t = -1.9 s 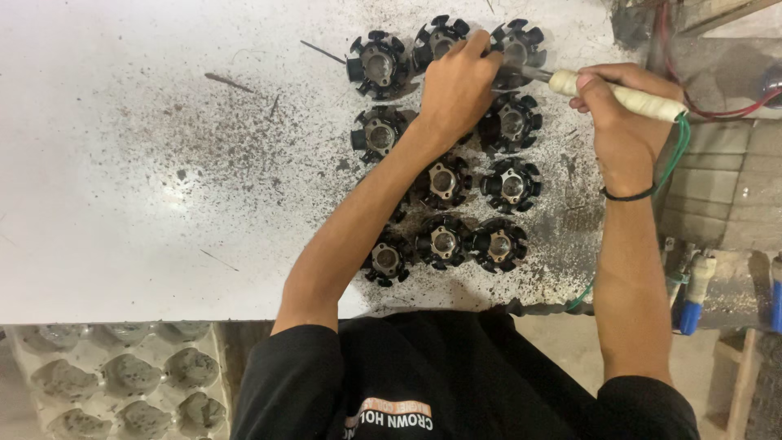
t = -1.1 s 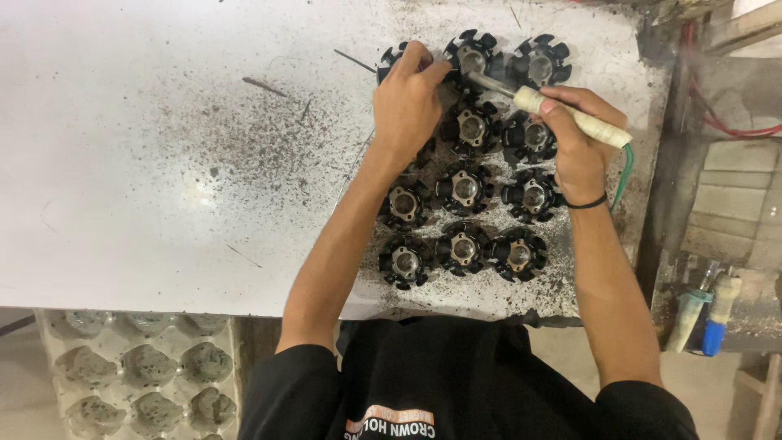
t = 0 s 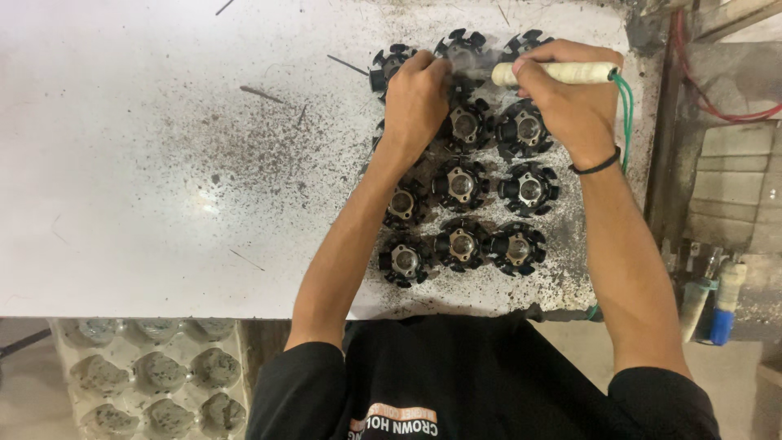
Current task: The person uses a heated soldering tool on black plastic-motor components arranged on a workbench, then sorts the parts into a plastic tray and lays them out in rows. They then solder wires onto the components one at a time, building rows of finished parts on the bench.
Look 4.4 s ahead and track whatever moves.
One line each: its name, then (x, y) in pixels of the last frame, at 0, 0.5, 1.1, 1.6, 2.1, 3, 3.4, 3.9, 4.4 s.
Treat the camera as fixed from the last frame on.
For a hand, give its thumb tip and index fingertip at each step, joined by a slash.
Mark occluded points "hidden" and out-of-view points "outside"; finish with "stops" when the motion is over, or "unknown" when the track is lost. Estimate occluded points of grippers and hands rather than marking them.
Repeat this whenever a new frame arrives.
soldering iron with cream taped handle: (538, 73) (542, 178) (532, 180) (528, 173) (543, 231) (510, 254) (549, 260) (529, 321) (521, 322)
thin solder wire strand: (354, 181) (318, 263) (314, 266) (309, 272) (305, 269) (305, 281) (306, 286) (318, 288) (320, 287)
left hand: (441, 81)/(448, 68) (423, 141)/(439, 128) (428, 149)/(443, 134) (436, 152)/(450, 135) (423, 187)/(440, 184) (431, 211)/(446, 194) (420, 217)/(429, 211) (422, 258)/(438, 242) (427, 267)/(439, 250)
right hand: (523, 66)/(520, 64) (537, 174)/(538, 162) (517, 171)/(521, 156) (516, 163)/(519, 156) (538, 221)/(538, 210) (498, 239)/(505, 225) (544, 252)/(543, 244) (524, 315)/(529, 303) (515, 315)/(521, 304)

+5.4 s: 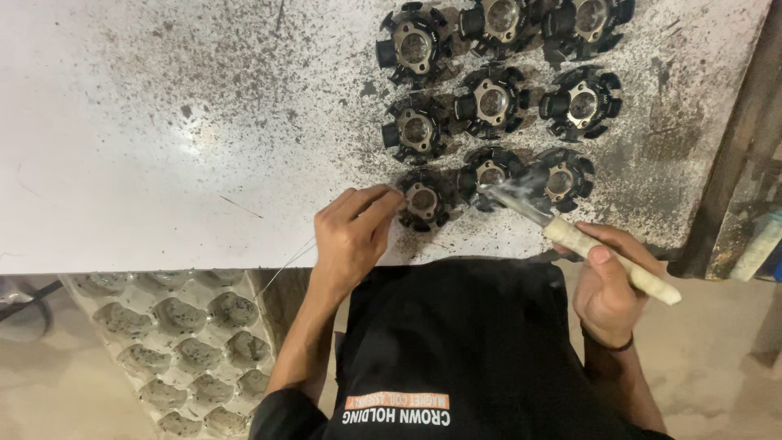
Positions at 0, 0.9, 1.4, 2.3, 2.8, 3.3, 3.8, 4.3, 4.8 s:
soldering iron with cream taped handle: (584, 244) (500, 281) (485, 284) (503, 210) (484, 210) (521, 194) (516, 121) (498, 105) (507, 94)
thin solder wire strand: (293, 258) (290, 265) (299, 261) (284, 236) (287, 237) (261, 259) (282, 198) (287, 193) (284, 202)
left hand: (391, 207)/(398, 198) (393, 239)/(401, 221) (401, 237)/(408, 218) (375, 164)/(381, 148) (384, 170)/(396, 147) (336, 148)/(346, 143) (364, 73)/(375, 53) (374, 86)/(390, 62) (375, 60)/(379, 48)
right hand: (599, 250)/(586, 229) (492, 279)/(495, 259) (476, 279)/(478, 261) (504, 209)/(506, 187) (473, 203)/(477, 183) (523, 185)/(523, 167) (529, 129)/(521, 105) (496, 100)/(494, 87) (515, 89)/(509, 74)

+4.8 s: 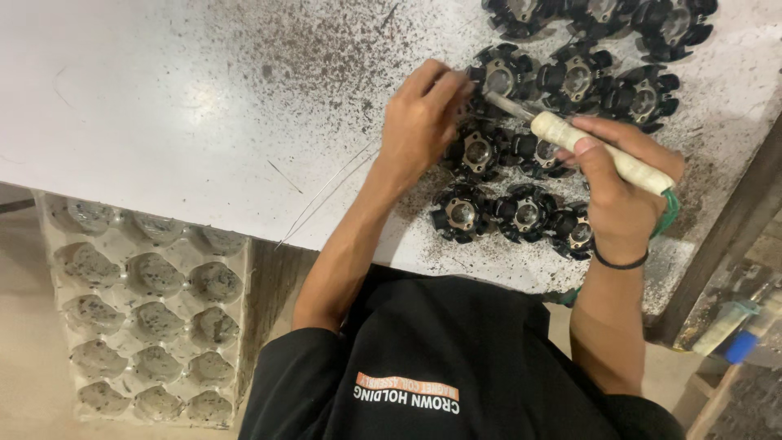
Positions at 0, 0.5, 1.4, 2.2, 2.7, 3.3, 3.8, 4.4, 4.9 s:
soldering iron with cream taped handle: (579, 143) (613, 90) (611, 43) (632, 52) (577, 163) (574, 143) (585, 142) (766, 379) outside
thin solder wire strand: (334, 183) (340, 172) (350, 154) (344, 152) (337, 189) (339, 185) (334, 192) (340, 173) (344, 149)
right hand: (589, 141)/(585, 128) (628, 99)/(623, 78) (622, 41)/(609, 32) (644, 46)/(633, 34) (582, 164)/(585, 145) (574, 143)/(575, 128) (585, 142)/(588, 123) (763, 387)/(760, 373) outside

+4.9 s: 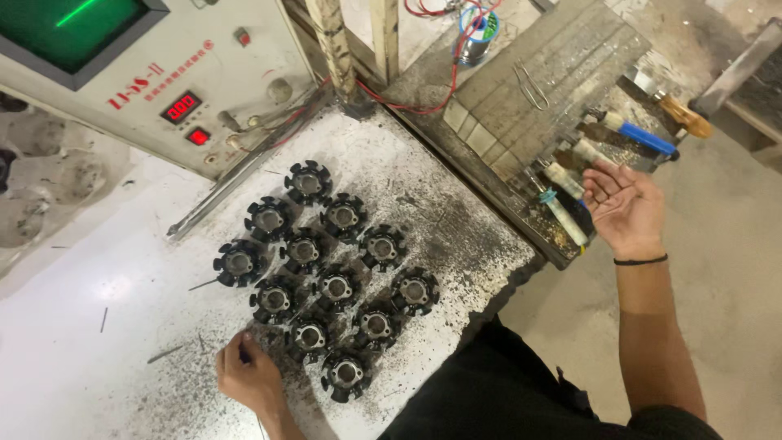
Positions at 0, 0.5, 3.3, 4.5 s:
thin solder wire strand: (259, 423) (265, 432) outside outside
test probes with red leads: (458, 6) (463, 4) (626, 284) (445, 271)
right hand: (631, 164)/(604, 160) (485, 22)/(465, 6) (593, 211)/(577, 197) (431, 275)/(429, 264)

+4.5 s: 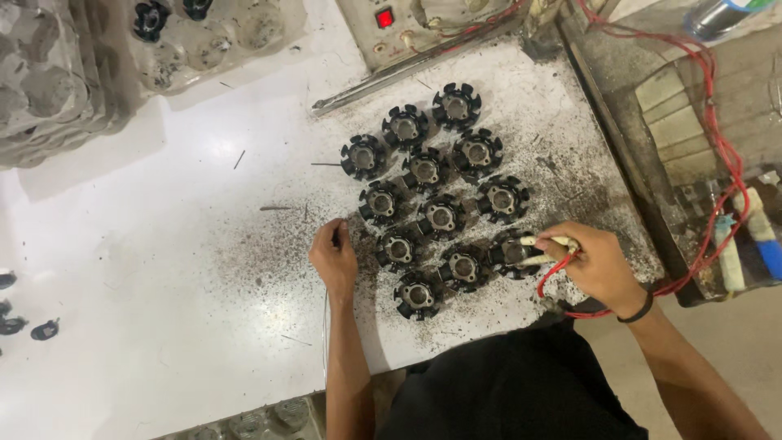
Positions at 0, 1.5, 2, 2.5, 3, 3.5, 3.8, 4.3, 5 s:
test probes with red leads: (552, 249) (525, 138) (505, 131) (482, 86) (441, 111) (421, 111) (448, 148) (443, 161) (465, 209)
right hand: (539, 246)/(541, 235) (517, 138)/(519, 132) (494, 133)/(498, 125) (468, 86)/(472, 78) (434, 112)/(437, 106) (410, 112)/(416, 102) (440, 156)/(441, 146) (434, 164)/(437, 154) (458, 212)/(461, 206)

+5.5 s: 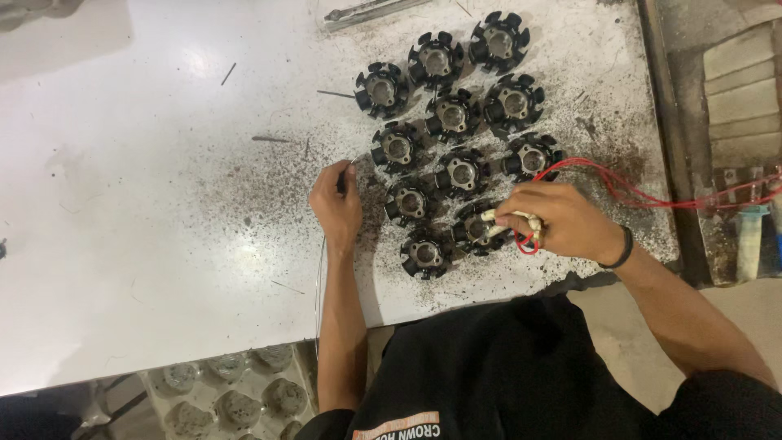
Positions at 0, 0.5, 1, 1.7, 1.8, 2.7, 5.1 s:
thin solder wire strand: (320, 269) (321, 269) (316, 304) (315, 285) (313, 293) (313, 284) hidden
test probes with red leads: (513, 221) (505, 231) (452, 251) (457, 189) (447, 186) (424, 137) outside
left hand: (350, 167)/(349, 165) (345, 165)/(344, 162) (326, 168)/(329, 163) (316, 169)/(317, 165) (317, 167)/(318, 165) (317, 166)/(318, 162) (332, 215)/(333, 203)
right hand: (502, 226)/(503, 217) (501, 235)/(497, 227) (442, 259)/(440, 249) (447, 203)/(445, 194) (438, 192)/(439, 183) (414, 138)/(416, 131) outside

